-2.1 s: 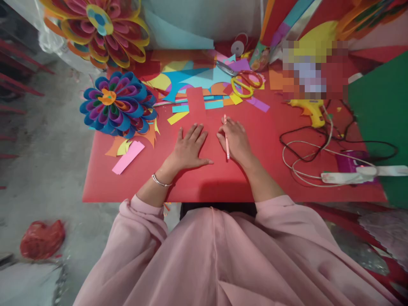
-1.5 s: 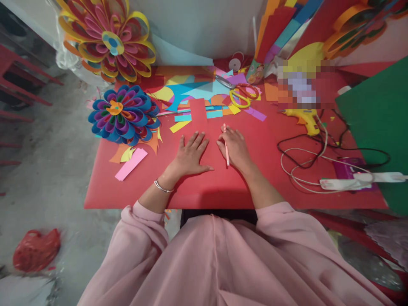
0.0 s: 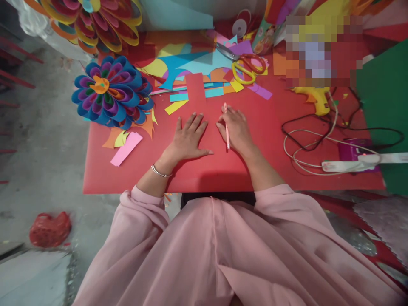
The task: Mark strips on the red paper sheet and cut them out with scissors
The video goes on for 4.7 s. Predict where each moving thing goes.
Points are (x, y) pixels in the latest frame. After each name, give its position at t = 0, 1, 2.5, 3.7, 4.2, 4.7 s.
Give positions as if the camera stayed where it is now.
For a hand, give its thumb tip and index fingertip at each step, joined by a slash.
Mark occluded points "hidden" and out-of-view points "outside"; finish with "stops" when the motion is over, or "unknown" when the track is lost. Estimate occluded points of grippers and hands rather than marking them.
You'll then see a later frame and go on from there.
pink pen: (227, 127) (227, 128) (227, 127) (240, 119) (222, 117) (218, 119)
right hand: (218, 124)/(216, 123) (218, 124)/(216, 124) (218, 124)/(217, 124) (227, 102)/(219, 102) (210, 108)/(209, 109) (210, 109)/(207, 111)

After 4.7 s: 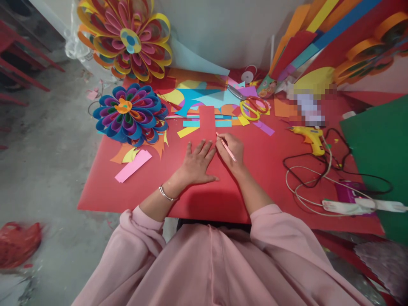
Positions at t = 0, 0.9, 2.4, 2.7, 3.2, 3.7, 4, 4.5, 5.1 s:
pink pen: (226, 147) (226, 151) (220, 149) (221, 149) (221, 148) (231, 148) (224, 149) (241, 125) (237, 127)
right hand: (219, 138)/(215, 138) (219, 141)/(216, 142) (211, 139)/(211, 136) (214, 138)/(213, 136) (213, 138)/(212, 136) (222, 135)/(221, 132) (216, 138)/(215, 138) (221, 123)/(223, 129) (221, 125)/(222, 130)

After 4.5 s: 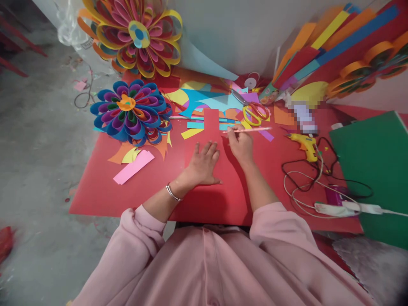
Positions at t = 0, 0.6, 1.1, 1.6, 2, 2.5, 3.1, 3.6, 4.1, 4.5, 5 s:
pink pen: (247, 130) (242, 132) (242, 132) (243, 131) (243, 131) (242, 131) (242, 132) (244, 139) (247, 154) (249, 167) (251, 179)
right hand: (228, 127)/(228, 132) (226, 129)/(226, 134) (226, 129)/(227, 134) (226, 130)/(228, 136) (226, 131)/(227, 136) (226, 131)/(227, 137) (226, 133)/(227, 139) (227, 140)/(227, 146) (228, 155)/(228, 160) (229, 166)/(228, 172) (230, 178)/(229, 183)

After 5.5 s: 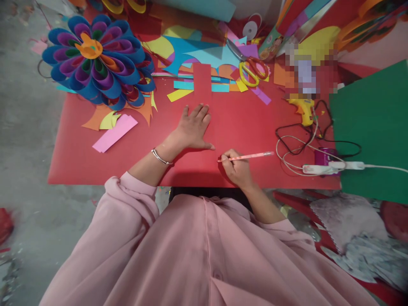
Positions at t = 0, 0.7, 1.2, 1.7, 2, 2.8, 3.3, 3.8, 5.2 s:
pink pen: (246, 157) (246, 164) (245, 159) (238, 123) (232, 91) (221, 131) (224, 132) stops
left hand: (214, 147)/(211, 116) (214, 148)/(212, 115) (213, 148)/(211, 115) (213, 147)/(210, 116) (214, 149)/(211, 116) (211, 149)/(210, 117) (207, 153)/(204, 117) (207, 152)/(205, 117) (213, 149)/(206, 116)
right hand: (223, 156)/(223, 163) (222, 163)/(223, 171) (222, 160)/(223, 168) (219, 127)/(219, 134) (217, 95)/(217, 103) (221, 122)/(217, 118) (223, 123)/(220, 121) (223, 123)/(220, 121) (223, 122)/(219, 115)

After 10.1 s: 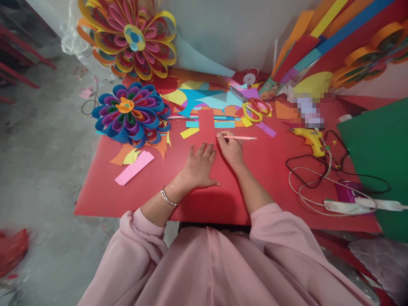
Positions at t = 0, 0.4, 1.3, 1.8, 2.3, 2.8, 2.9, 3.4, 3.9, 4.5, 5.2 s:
pink pen: (237, 138) (237, 137) (238, 138) (240, 144) (245, 161) (251, 184) (253, 191) (255, 198) (257, 205) (256, 200) (243, 149)
right hand: (218, 133)/(218, 138) (218, 132)/(217, 137) (219, 136)/(218, 140) (220, 143)/(220, 148) (222, 160)/(221, 164) (224, 178)/(224, 183) (225, 184)/(224, 188) (226, 194)/(226, 197) (228, 203)/(227, 207) (227, 202)/(228, 208) (221, 152)/(221, 157)

